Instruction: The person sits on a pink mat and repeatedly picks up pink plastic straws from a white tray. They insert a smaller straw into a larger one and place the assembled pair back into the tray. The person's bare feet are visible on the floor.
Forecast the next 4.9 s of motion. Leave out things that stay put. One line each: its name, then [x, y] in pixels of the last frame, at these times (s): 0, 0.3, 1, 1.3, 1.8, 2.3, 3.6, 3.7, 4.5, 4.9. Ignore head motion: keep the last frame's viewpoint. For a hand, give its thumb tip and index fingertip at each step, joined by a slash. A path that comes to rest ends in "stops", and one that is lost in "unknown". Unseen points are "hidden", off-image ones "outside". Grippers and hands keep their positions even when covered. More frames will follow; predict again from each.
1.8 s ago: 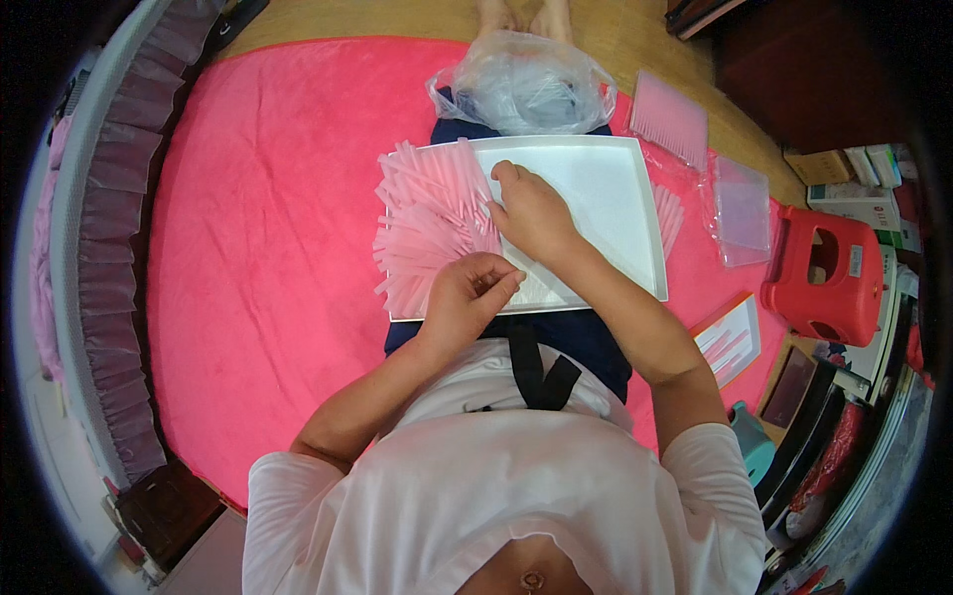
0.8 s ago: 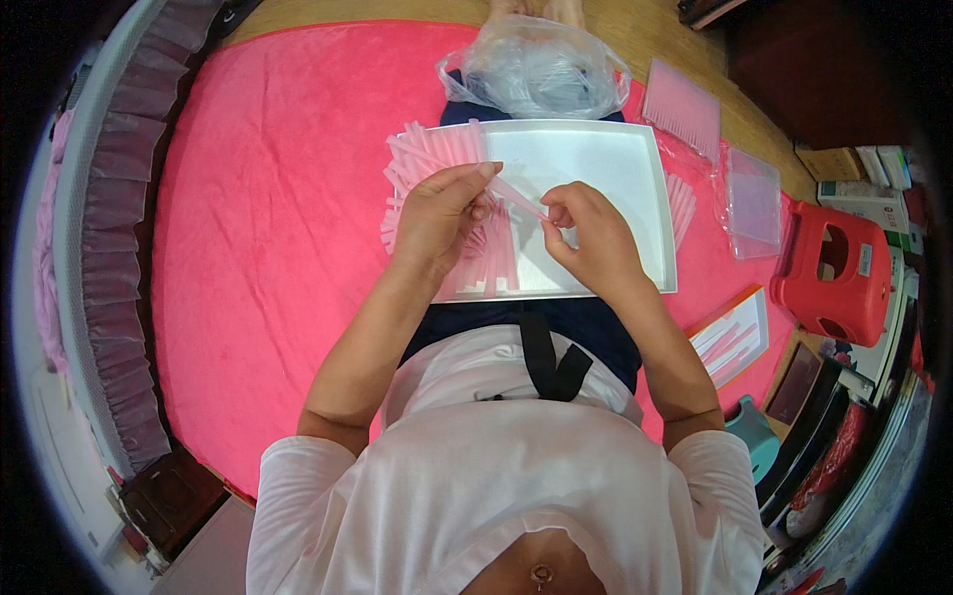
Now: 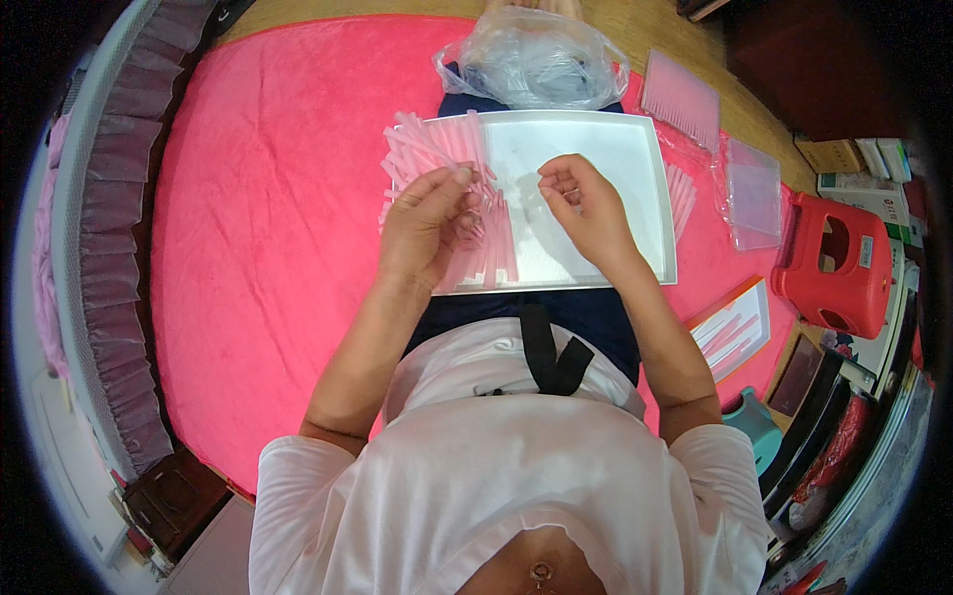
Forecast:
pink plastic straw: [438, 150] [447, 160] [474, 171] [479, 187] [471, 177] [381, 141] [502, 182] [503, 182] [451, 146] [452, 143]
pink plastic straw: hidden hidden hidden hidden hidden [480, 142] [544, 99] [543, 105] hidden hidden
left hand: [461, 177]/[471, 172] [470, 192]/[472, 185] [468, 183]/[474, 165] [441, 162]/[456, 156] [492, 207]/[502, 200] [412, 174]/[423, 161] [484, 228]/[489, 213] [484, 228]/[489, 213] [461, 205]/[462, 193] [464, 206]/[465, 194]
right hand: [543, 194]/[544, 177] [504, 207]/[499, 193] [512, 215]/[508, 218] [516, 222]/[514, 226] [507, 217]/[503, 217] [487, 175]/[500, 147] [526, 144]/[529, 107] [526, 144]/[530, 109] [484, 181]/[498, 145] [496, 172]/[512, 135]

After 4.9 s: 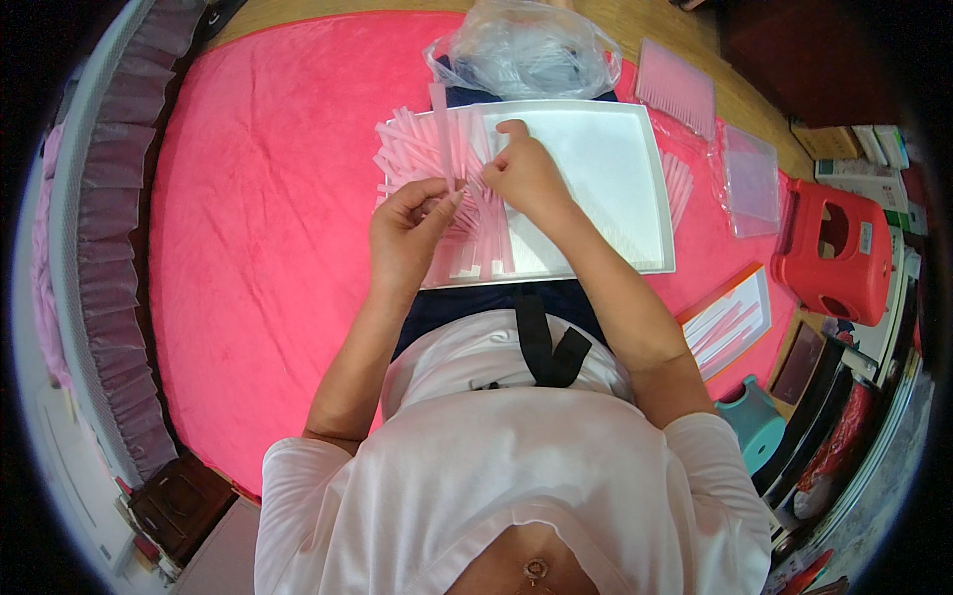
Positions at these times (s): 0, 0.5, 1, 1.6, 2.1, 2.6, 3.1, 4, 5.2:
pink plastic straw: [444, 137] [501, 166] [503, 168] [500, 171] [429, 130] [408, 124] [409, 123] [422, 127] [433, 123]
pink plastic straw: [487, 144] [569, 58] [531, 73] [531, 75] hidden hidden hidden hidden hidden
pink plastic straw: hidden hidden hidden hidden hidden [466, 139] [481, 144] [482, 130] [498, 138]
left hand: [457, 200]/[458, 187] [477, 218]/[479, 204] [477, 222]/[480, 207] [474, 221]/[476, 206] [446, 198]/[446, 183] [436, 193]/[437, 178] [439, 195]/[439, 179] [448, 199]/[451, 184] [468, 200]/[486, 189]
right hand: [489, 165]/[504, 127] [544, 103]/[553, 68] [535, 121]/[535, 93] [581, 91]/[551, 54] [503, 161]/[505, 149] [470, 172]/[479, 140] [498, 154]/[501, 122] [480, 143]/[501, 108] [500, 182]/[482, 173]

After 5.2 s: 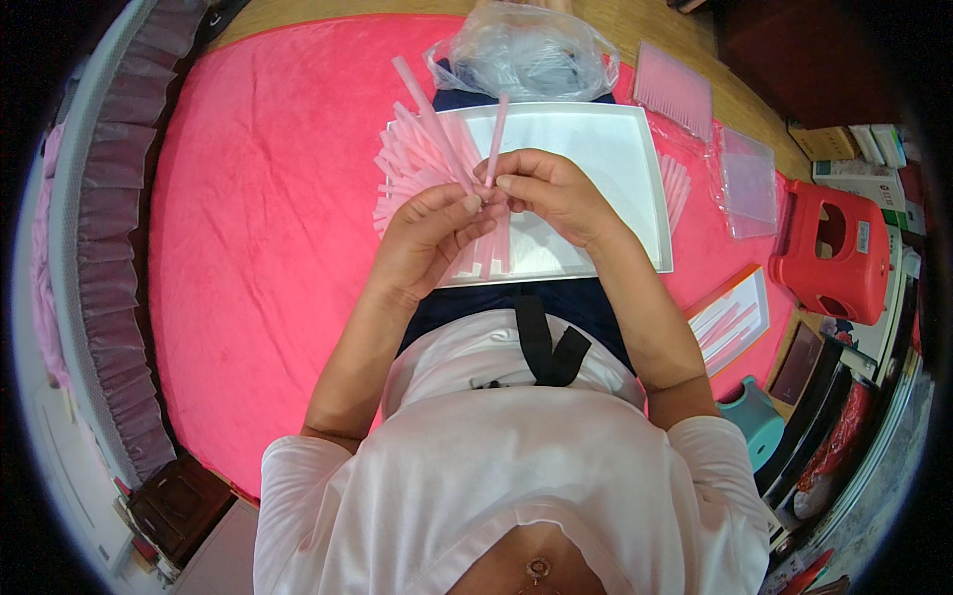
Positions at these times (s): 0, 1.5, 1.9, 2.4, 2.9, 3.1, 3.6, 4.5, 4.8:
pink plastic straw: [433, 125] [522, 169] [525, 171] [507, 152] [499, 142] [503, 142] [515, 151] [521, 158] [524, 158]
pink plastic straw: [497, 140] [624, 66] [598, 86] hidden hidden hidden hidden hidden hidden
small clear plastic tube: hidden hidden hidden hidden hidden hidden [567, 16] [619, 30] [598, 51]
left hand: [468, 200]/[486, 190] [482, 227]/[488, 216] [484, 231]/[489, 217] [482, 227]/[486, 216] [480, 231]/[483, 217] [480, 228]/[482, 215] [478, 230]/[484, 218] [485, 234]/[485, 223] [487, 235]/[487, 224]
right hand: [500, 183]/[482, 174] [585, 111]/[577, 92] [567, 134]/[563, 117] [587, 73]/[575, 60] [554, 71]/[545, 68] [555, 71]/[546, 69] [573, 19]/[572, 3] [628, 36]/[632, 6] [603, 55]/[609, 24]

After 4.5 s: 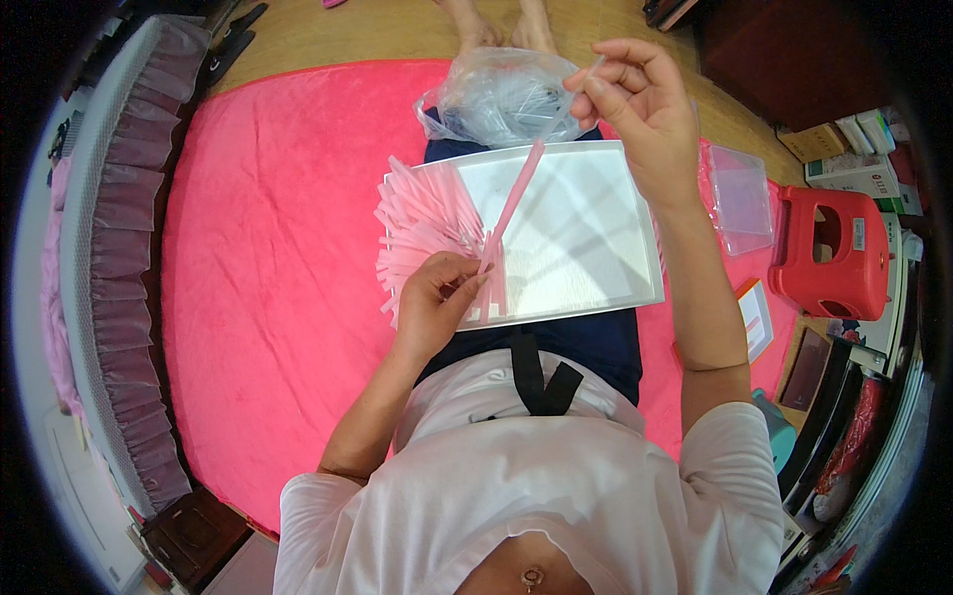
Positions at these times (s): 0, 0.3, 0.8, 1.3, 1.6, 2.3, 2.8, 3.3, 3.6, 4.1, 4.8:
pink plastic straw: [511, 205] [513, 205] [513, 201] [503, 209] [514, 182] [687, 229] [672, 248] stops
small clear plastic tube: [587, 76] [568, 100] [547, 124] [514, 132] [509, 99] hidden hidden hidden hidden hidden hidden
pink plastic straw: hidden hidden hidden hidden hidden hidden [502, 274] [497, 277] [510, 279] [521, 267] [498, 262]
left hand: [481, 281]/[481, 270] [483, 281]/[482, 271] [483, 282]/[484, 271] [493, 286]/[498, 274] [518, 279]/[520, 264] [513, 281]/[521, 267] [426, 234]/[438, 223] [420, 238]/[429, 224] [425, 241]/[436, 227] [442, 246]/[450, 234] [463, 230]/[483, 224]
right hand: [594, 82]/[597, 48] [573, 104]/[577, 70] [552, 148]/[542, 127] [567, 149]/[556, 130] [519, 258]/[517, 224] [671, 264]/[680, 259] [706, 206]/[707, 197] [511, 237]/[494, 233] [533, 242]/[525, 240] [564, 244]/[566, 237] [530, 292]/[526, 274]

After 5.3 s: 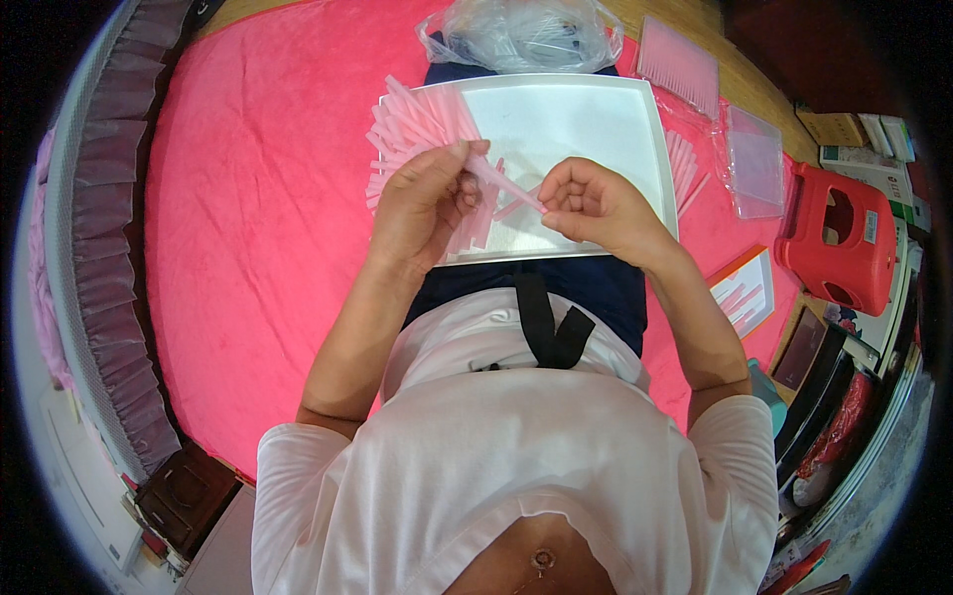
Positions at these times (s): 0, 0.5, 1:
left hand: [450, 147]/[477, 143] [529, 214]/[528, 202] [457, 152]/[466, 142]

